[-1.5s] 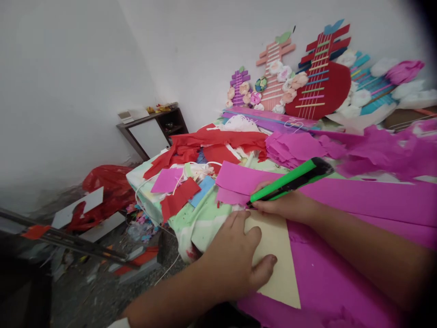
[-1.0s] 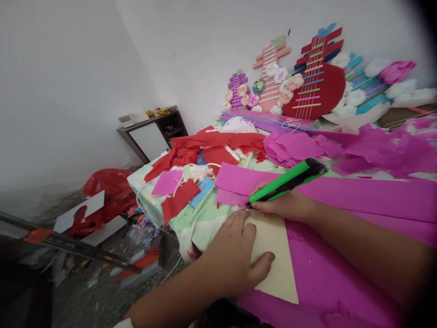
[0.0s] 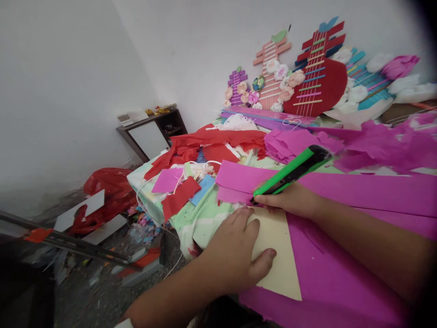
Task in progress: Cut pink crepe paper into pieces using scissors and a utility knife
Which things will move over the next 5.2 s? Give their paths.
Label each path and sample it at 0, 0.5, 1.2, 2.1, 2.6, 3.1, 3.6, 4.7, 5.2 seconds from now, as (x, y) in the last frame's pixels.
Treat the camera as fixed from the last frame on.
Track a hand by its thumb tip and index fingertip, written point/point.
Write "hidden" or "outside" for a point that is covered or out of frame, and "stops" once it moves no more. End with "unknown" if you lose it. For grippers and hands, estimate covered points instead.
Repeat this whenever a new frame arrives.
right hand: (256, 199)/(261, 204) (255, 201)/(264, 206) (257, 201)/(265, 206) (260, 203)/(267, 207) (262, 203)/(264, 203) (264, 202)/(266, 203) (266, 203)/(266, 203) (272, 205)/(275, 206) (275, 205)/(281, 207)

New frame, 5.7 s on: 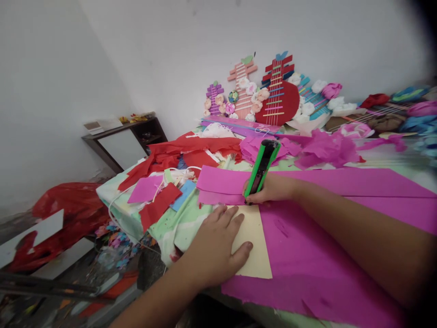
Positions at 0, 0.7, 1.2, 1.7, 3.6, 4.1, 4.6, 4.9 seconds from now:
green and black utility knife: (262, 169) (265, 168) (263, 169) (259, 170) (248, 174) (266, 148) (281, 161) (278, 168)
right hand: (250, 201)/(253, 202) (251, 200)/(252, 200) (252, 199)/(254, 200) (253, 201)/(257, 201) (255, 205)/(260, 204) (253, 179)/(246, 172) (256, 185)/(267, 188) (254, 192)/(263, 194)

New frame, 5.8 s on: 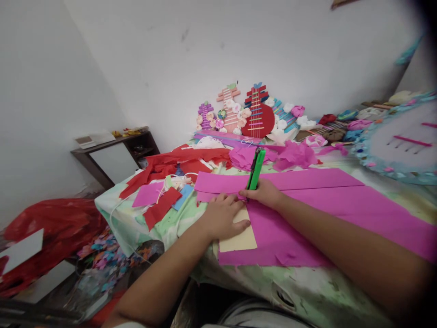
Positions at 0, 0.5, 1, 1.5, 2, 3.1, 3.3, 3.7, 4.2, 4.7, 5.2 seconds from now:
cream rectangular card template: (238, 233) (238, 233) (238, 233) (236, 230) (207, 219) (197, 209) stops
left hand: (250, 222)/(246, 203) (250, 223)/(247, 204) (250, 223)/(246, 204) (236, 233)/(231, 203) (200, 197)/(204, 195) (249, 221)/(243, 206) (249, 222)/(245, 204) (249, 222)/(245, 205) (249, 223)/(247, 210) stops

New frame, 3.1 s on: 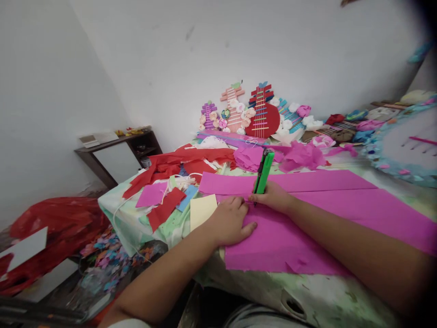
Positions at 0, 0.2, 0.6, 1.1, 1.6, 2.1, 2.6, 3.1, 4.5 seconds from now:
right hand: (246, 199)/(253, 197) (246, 199)/(254, 196) (248, 194)/(255, 195) (247, 201)/(253, 198) (247, 200)/(252, 195) (247, 202)/(251, 200) (248, 200)/(254, 198) (249, 204)/(253, 202) (249, 208)/(254, 205)

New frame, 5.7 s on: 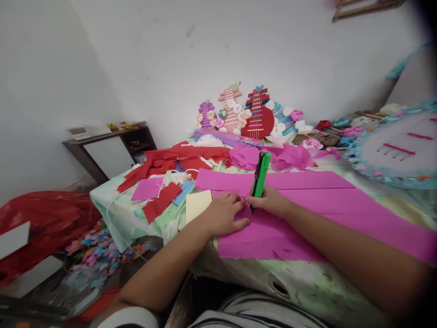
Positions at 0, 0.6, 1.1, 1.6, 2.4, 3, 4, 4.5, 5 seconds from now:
right hand: (244, 198)/(248, 200) (244, 195)/(248, 200) (243, 200)/(247, 201) (245, 198)/(247, 198) (243, 200)/(246, 198) (243, 206)/(246, 202) (247, 202)/(247, 199) (244, 210)/(250, 206) (243, 206)/(250, 205)

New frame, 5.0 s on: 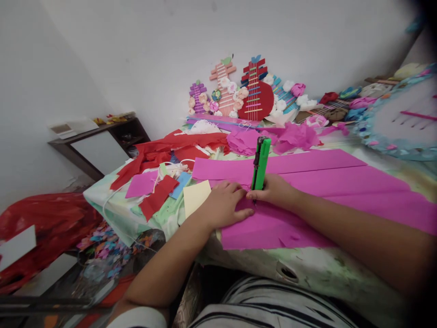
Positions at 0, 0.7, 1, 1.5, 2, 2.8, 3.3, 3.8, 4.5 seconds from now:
green and black utility knife: (261, 168) (270, 160) (265, 167) (261, 173) (263, 169) (270, 169) (275, 169) (269, 172) (271, 172)
left hand: (253, 212)/(246, 197) (253, 213)/(249, 194) (252, 214)/(247, 194) (253, 213)/(246, 196) (254, 218)/(248, 193) (256, 232)/(251, 194) stops
right hand: (246, 196)/(253, 193) (248, 188)/(254, 187) (251, 201)/(259, 195) (249, 206)/(257, 201) (248, 202)/(256, 197) (251, 196)/(253, 196) (251, 199)/(253, 198) (250, 201)/(253, 198) (252, 203)/(253, 201)

